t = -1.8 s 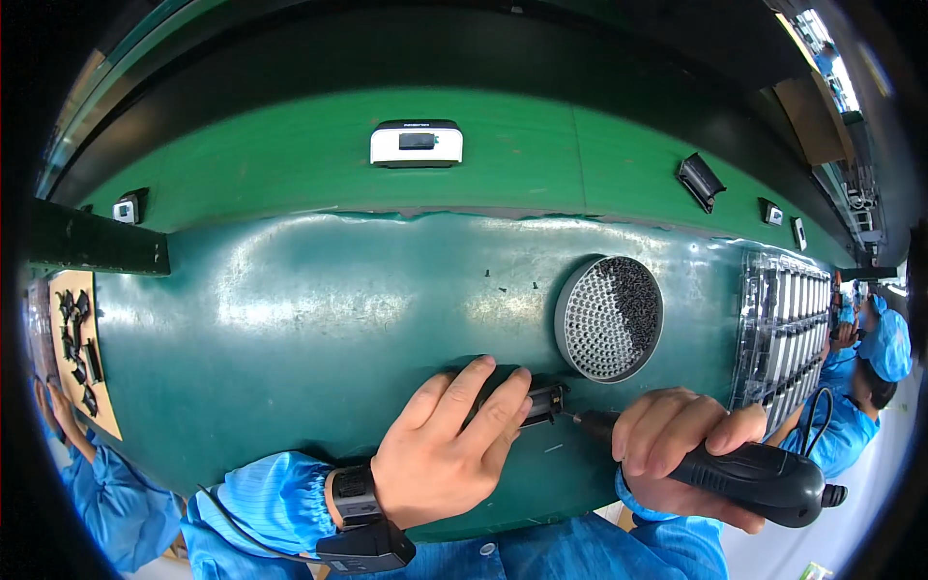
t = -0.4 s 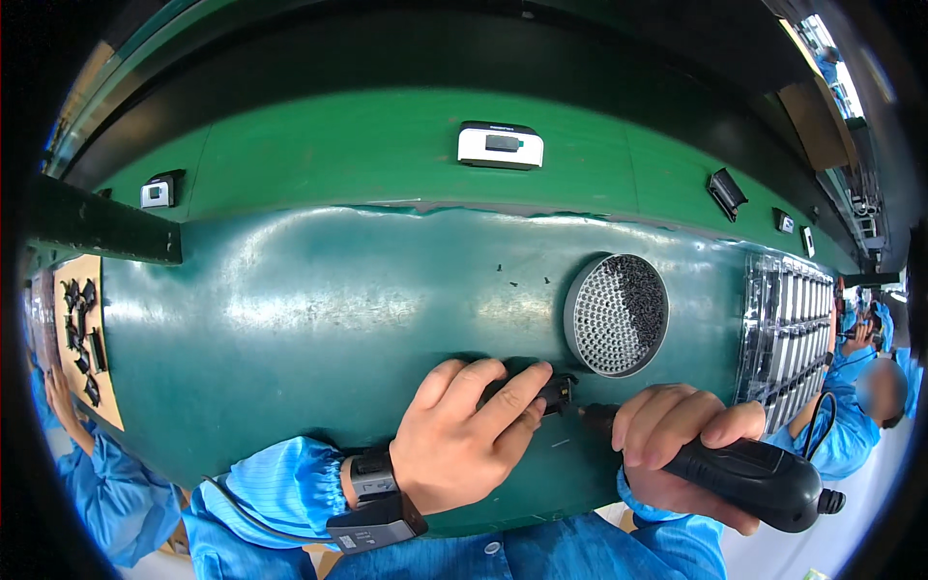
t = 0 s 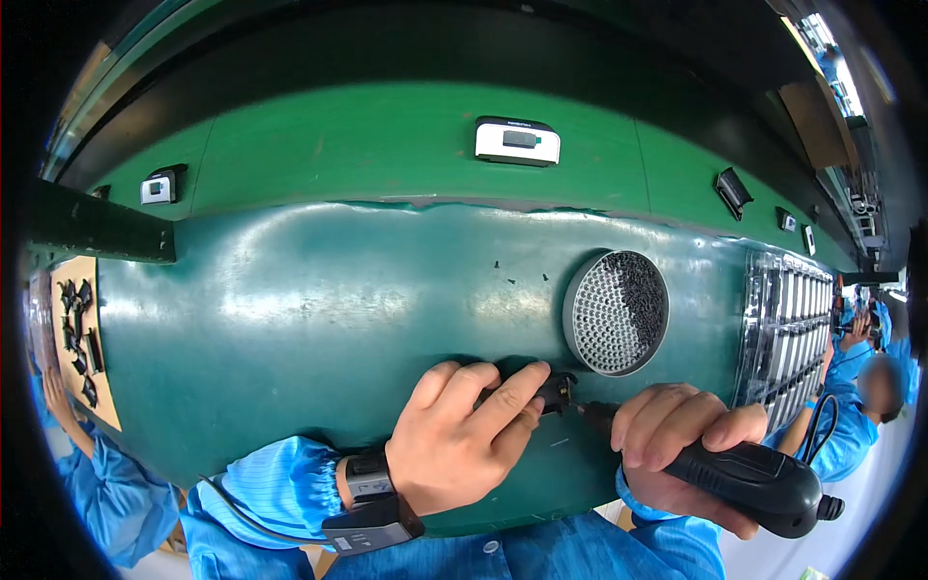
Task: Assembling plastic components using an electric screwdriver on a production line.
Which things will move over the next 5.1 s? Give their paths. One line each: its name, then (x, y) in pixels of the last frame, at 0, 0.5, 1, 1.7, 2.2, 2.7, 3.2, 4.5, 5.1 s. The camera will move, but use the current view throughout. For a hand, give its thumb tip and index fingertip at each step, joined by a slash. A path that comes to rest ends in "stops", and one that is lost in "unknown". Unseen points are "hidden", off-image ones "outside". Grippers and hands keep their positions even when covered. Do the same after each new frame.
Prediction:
black electric screwdriver: (718, 467) (711, 518) (791, 388) (756, 385) (730, 459) (716, 448) (741, 499) (724, 498) (685, 442)
black and silver plastic housing with hinged lid: (519, 394) (522, 400) (551, 394) (543, 385) (533, 384) (528, 381) (539, 395) (535, 397) (528, 370)
left hand: (522, 424)/(528, 409) (524, 431)/(533, 415) (532, 427)/(552, 409) (525, 413)/(539, 398) (512, 415)/(544, 370) (508, 413)/(538, 367) (545, 443)/(561, 414) (526, 435)/(551, 378) (515, 408)/(535, 354)
right hand: (744, 542)/(723, 432) outside/(694, 476) (814, 480)/(806, 334) (775, 485)/(762, 335) (747, 555)/(757, 448) (722, 533)/(724, 418) (769, 569)/(768, 488) outside/(790, 490) (685, 540)/(699, 433)

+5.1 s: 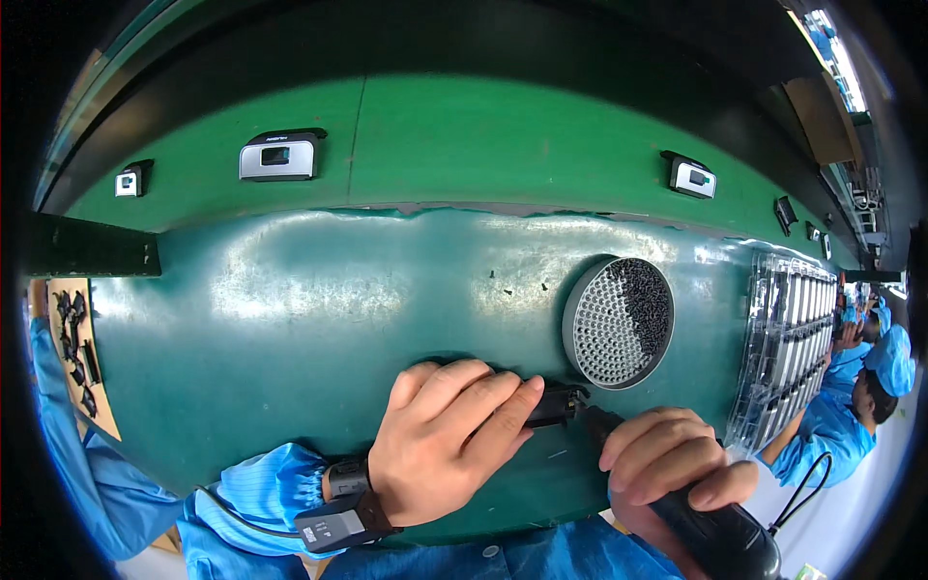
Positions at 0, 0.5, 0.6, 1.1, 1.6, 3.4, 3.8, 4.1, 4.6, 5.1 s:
black electric screwdriver: (689, 500) (723, 516) (726, 519) (730, 535) (706, 524) (747, 428) (680, 558) (588, 579) (569, 576) outside
black and silver plastic housing with hinged lid: (525, 405) (533, 419) (534, 420) (534, 427) (535, 416) (531, 420) (500, 439) (482, 441) (475, 440) (476, 446)
left hand: (511, 441)/(533, 391) (536, 463)/(567, 435) (542, 469)/(560, 453) (541, 485)/(546, 478) (520, 453)/(538, 399) (513, 457)/(527, 408) (481, 468)/(497, 432) (468, 473)/(482, 434) stops
right hand: outside/(703, 494) outside/(756, 510) (772, 576)/(762, 509) outside/(764, 525) outside/(750, 537) (769, 528)/(782, 379) outside/(744, 559) outside/(612, 578) outside/(589, 568) outside

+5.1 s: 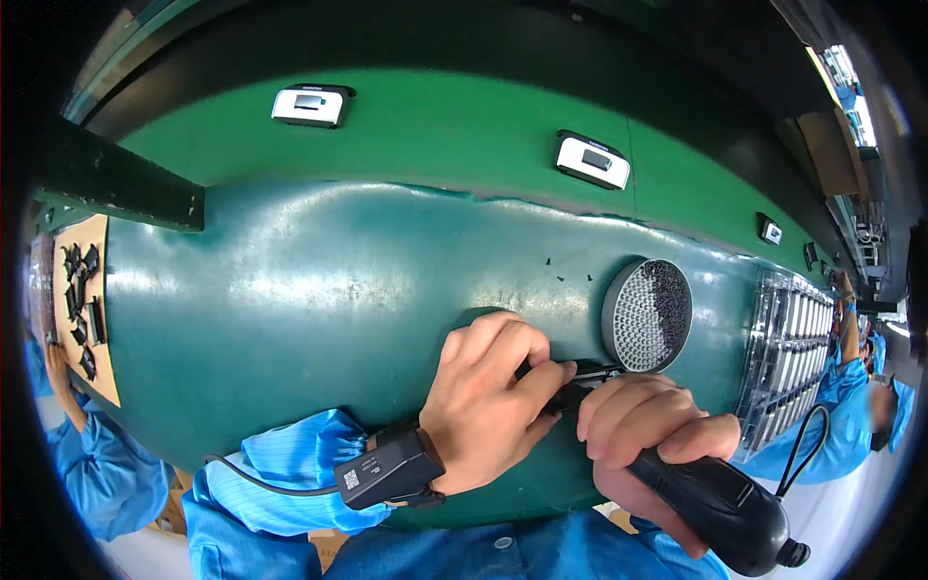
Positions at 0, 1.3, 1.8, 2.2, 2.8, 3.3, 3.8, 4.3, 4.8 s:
black electric screwdriver: (682, 478) (761, 428) (686, 447) (679, 453) (671, 457) (706, 559) (874, 443) (878, 430) (869, 450)
black and silver plastic housing with hinged lid: (558, 387) (586, 380) (553, 382) (547, 385) (545, 383) (598, 436) (878, 399) (881, 152) (881, 152)
round perforated screw tray: (647, 315) (647, 315) (647, 315) (647, 315) (647, 315) (647, 315) (647, 315) (647, 315) (669, 385)
left hand: (542, 415)/(567, 374) (553, 418)/(579, 372) (533, 419)/(563, 373) (533, 418)/(561, 373) (530, 416)/(559, 373) (552, 446)/(591, 400) (644, 384)/(722, 235) (729, 336)/(797, 194) (766, 427)/(813, 319)
right hand: (681, 568)/(685, 446) (807, 511)/(815, 409) (729, 525)/(699, 421) (729, 529)/(698, 418) (706, 538)/(689, 427) outside/(688, 523) unknown

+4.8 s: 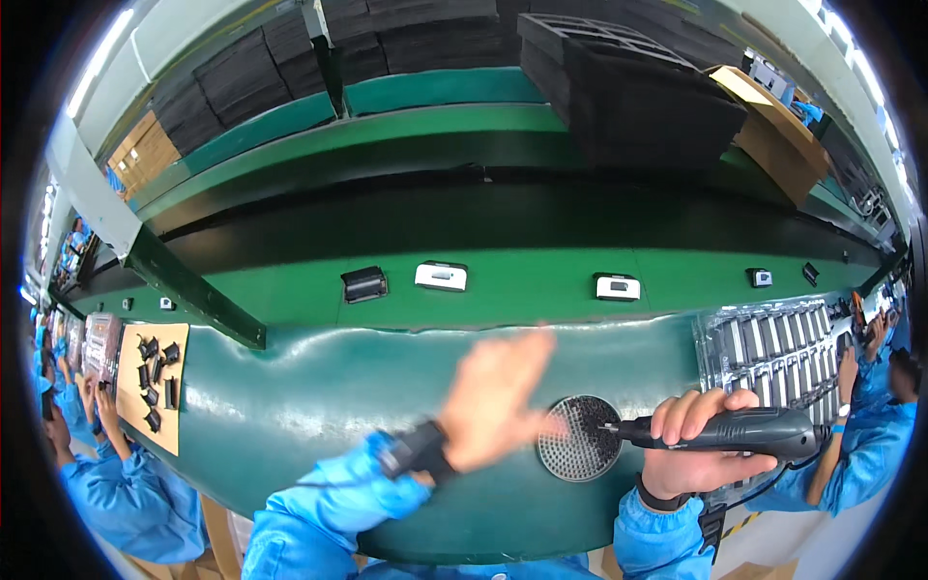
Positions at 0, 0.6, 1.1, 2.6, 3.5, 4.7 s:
black electric screwdriver: (718, 431) (633, 439) (612, 443) (544, 444) (575, 442) (592, 421)
black and silver plastic housing with hinged lid: (441, 275) (455, 260) (501, 462) (525, 487) stops
left hand: (553, 426)/(545, 340) (452, 257)/(440, 239) (481, 465)/(495, 450) (481, 452)/(494, 438) (478, 461)/(491, 447) (490, 453)/(505, 439)
right hand: (775, 465)/(736, 395) (666, 483)/(629, 412) (638, 490)/(611, 417) (552, 477)/(548, 430) (606, 485)/(588, 415) (623, 462)/(600, 400)

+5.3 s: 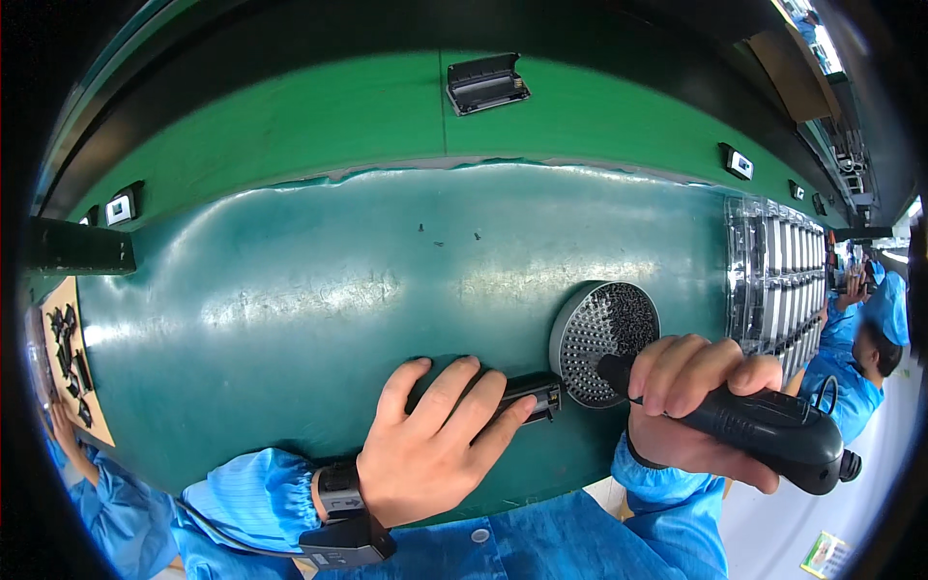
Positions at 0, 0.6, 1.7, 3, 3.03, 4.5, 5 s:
black electric screwdriver: (725, 413) (649, 481) (583, 524) (659, 505) (660, 506) (596, 509) (584, 529)
black and silver plastic housing with hinged lid: (505, 402) (483, 397) (440, 419) (457, 418) (457, 417) (448, 416) (445, 418)
left hand: (493, 430)/(521, 406) (478, 432)/(505, 404) (444, 451)/(459, 424) (457, 449)/(470, 425) (456, 447)/(470, 424) (453, 442)/(455, 423) (452, 445)/(451, 426)
right hand: (763, 501)/(749, 375) outside/(686, 482) outside/(612, 547) (732, 549)/(675, 502) (726, 548)/(671, 506) outside/(617, 519) outside/(590, 532)

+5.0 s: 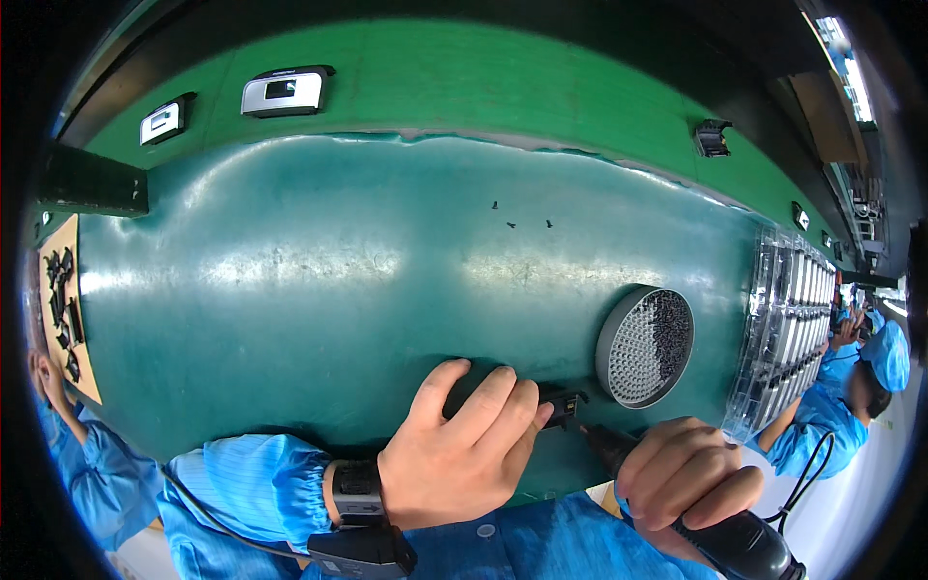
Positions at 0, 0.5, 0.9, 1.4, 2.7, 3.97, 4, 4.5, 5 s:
black electric screwdriver: (696, 510) (668, 499) (701, 545) (678, 558) (664, 502) outside outside (662, 501) (760, 475)
black and silver plastic housing with hinged lid: (522, 405) (523, 396) (532, 421) (504, 421) (519, 394) (508, 423) (505, 419) (507, 387) (551, 409)
left hand: (526, 433)/(529, 414) (528, 423)/(528, 409) (533, 453)/(544, 429) (513, 455)/(515, 434) (524, 420)/(528, 403) (511, 456)/(513, 438) (512, 452)/(511, 436) (515, 417)/(503, 407) (541, 441)/(557, 412)
right hand: (743, 567)/(702, 512) (638, 547)/(649, 530) (664, 561)/(664, 549) outside/(658, 565) (639, 537)/(647, 521) outside/(644, 575) outside/(638, 575) (642, 528)/(641, 514) (823, 508)/(794, 474)

